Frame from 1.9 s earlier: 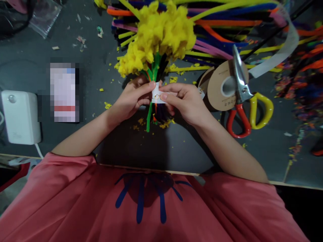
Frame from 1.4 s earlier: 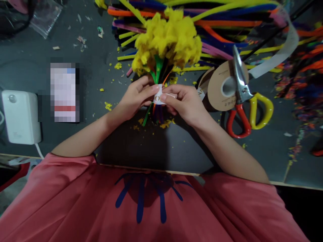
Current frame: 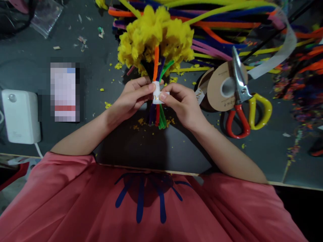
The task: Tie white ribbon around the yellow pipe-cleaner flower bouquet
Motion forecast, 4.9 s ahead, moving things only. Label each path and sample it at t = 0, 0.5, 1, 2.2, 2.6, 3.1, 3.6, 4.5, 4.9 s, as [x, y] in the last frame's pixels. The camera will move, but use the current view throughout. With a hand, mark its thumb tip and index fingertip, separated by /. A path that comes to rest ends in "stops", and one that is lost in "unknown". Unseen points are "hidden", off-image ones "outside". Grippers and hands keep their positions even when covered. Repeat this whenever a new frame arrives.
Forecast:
yellow pipe-cleaner flower bouquet: [156, 59] [162, 61] [156, 64] [157, 64] [156, 64] [177, 44] [175, 47] [159, 61] [160, 60]
left hand: [158, 83]/[155, 88] [159, 85]/[152, 81] [157, 84]/[154, 86] [153, 85]/[157, 82] [155, 85]/[159, 87] [161, 105]/[159, 93] [161, 105]/[161, 101] [164, 106]/[154, 100] [163, 99]/[153, 90]
right hand: [159, 93]/[160, 100] [155, 95]/[162, 100] [156, 97]/[160, 101] [153, 100]/[150, 102] [157, 102]/[151, 105] [170, 85]/[168, 85] [168, 87]/[165, 88] [159, 98]/[155, 98] [160, 96]/[154, 97]

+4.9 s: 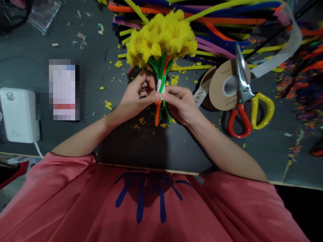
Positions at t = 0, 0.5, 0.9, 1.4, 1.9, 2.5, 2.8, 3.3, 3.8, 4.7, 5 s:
yellow pipe-cleaner flower bouquet: [161, 57] [154, 64] [153, 64] [153, 64] [156, 65] [156, 60] [156, 60] [155, 59] [166, 69] [162, 66] [159, 62]
left hand: [165, 98]/[154, 89] [163, 92]/[154, 94] [165, 96]/[156, 94] [166, 93]/[157, 96] [170, 93]/[154, 95] [164, 88]/[152, 89] [165, 89]/[153, 91] [162, 88]/[156, 92] [163, 101]/[155, 100] [164, 96]/[155, 96] [169, 92]/[155, 94]
right hand: [161, 95]/[155, 96] [158, 101]/[152, 103] [158, 100]/[152, 102] [159, 96]/[154, 99] [155, 100]/[151, 106] [158, 98]/[153, 99] [156, 97]/[154, 100] [162, 87]/[166, 95] [163, 85]/[171, 92] [160, 105]/[157, 104] [158, 97]/[164, 94]

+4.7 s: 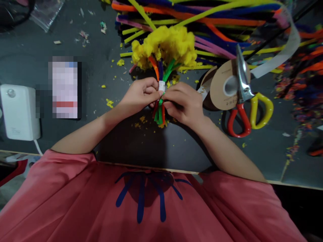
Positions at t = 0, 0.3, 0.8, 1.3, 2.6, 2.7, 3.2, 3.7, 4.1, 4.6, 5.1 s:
yellow pipe-cleaner flower bouquet: [164, 65] [161, 61] [157, 56] [154, 59] [162, 53] [162, 47] [177, 78] [183, 79] [178, 92] [168, 98] [162, 99]
left hand: [165, 94]/[156, 95] [170, 90]/[156, 92] [169, 90]/[157, 89] [164, 83]/[156, 91] [164, 86]/[166, 81] [163, 83]/[162, 80] [172, 112]/[163, 105] [158, 78]/[170, 64] [165, 96]/[193, 75] [158, 91]/[178, 81] [158, 86]/[183, 73]
right hand: [162, 104]/[158, 103] [160, 95]/[166, 93] [158, 93]/[161, 101] [157, 100]/[153, 102] [155, 104]/[151, 109] [152, 106]/[155, 112] [159, 94]/[157, 87] [173, 101]/[168, 102] [164, 102]/[168, 111] [164, 113]/[159, 116] [148, 110]/[159, 121]

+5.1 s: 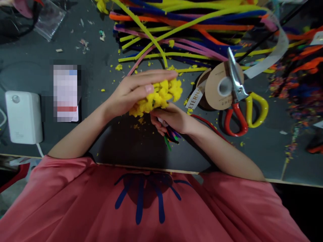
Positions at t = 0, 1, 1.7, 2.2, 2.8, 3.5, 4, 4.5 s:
yellow pipe-cleaner flower bouquet: [158, 101] [169, 64] [166, 63] stops
cardboard ribbon spool: [224, 85] [224, 85] [222, 85] [250, 65] [188, 98] [196, 108] [233, 89] [224, 91]
white ribbon length with gold lettering: hidden hidden hidden hidden hidden [131, 87] [137, 89] [140, 108]
left hand: [154, 89]/[177, 77] [145, 102]/[158, 94] [159, 105]/[166, 96] [160, 105]/[168, 97] [167, 113]/[168, 105] [93, 77]/[88, 89] [73, 100]/[70, 102] [109, 106]/[107, 96]
right hand: [146, 111]/[157, 122] [153, 79]/[153, 90] [207, 107]/[218, 86] [245, 78]/[249, 63] [185, 110]/[186, 100] [204, 117]/[202, 113] [232, 94]/[232, 87] [232, 107]/[257, 78]

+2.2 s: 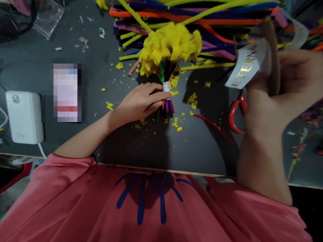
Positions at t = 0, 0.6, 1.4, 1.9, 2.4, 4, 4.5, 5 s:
cardboard ribbon spool: [260, 62] [192, 97] [200, 108] [239, 88] [229, 89] stops
white ribbon length with gold lettering: hidden hidden [132, 86] [139, 88] [142, 108] [132, 119] [156, 99] [133, 132]
left hand: [162, 105]/[170, 96] [170, 113]/[171, 105] [93, 76]/[88, 88] [73, 100]/[70, 102] [109, 106]/[108, 96] [137, 110]/[134, 119] [163, 97]/[151, 103] [158, 110]/[158, 115]
right hand: [253, 76]/[258, 60] [188, 109]/[190, 99] [208, 117]/[205, 112] [237, 93]/[238, 85] [237, 106]/[264, 76] unknown

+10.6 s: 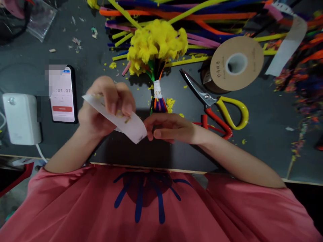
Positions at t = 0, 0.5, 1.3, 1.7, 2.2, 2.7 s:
white ribbon length with gold lettering: [121, 121] [110, 101] [160, 122] [171, 92] [163, 91] [168, 90]
left hand: [105, 99]/[101, 110] [89, 74]/[68, 79] [150, 133]/[152, 118] [136, 105]/[132, 115] [144, 97]/[145, 92] [159, 90]/[149, 89]
right hand: [151, 134]/[138, 126] [151, 145]/[147, 141] [151, 137]/[152, 132] [190, 78]/[182, 83] [175, 86]/[170, 84] [165, 85]/[163, 83]

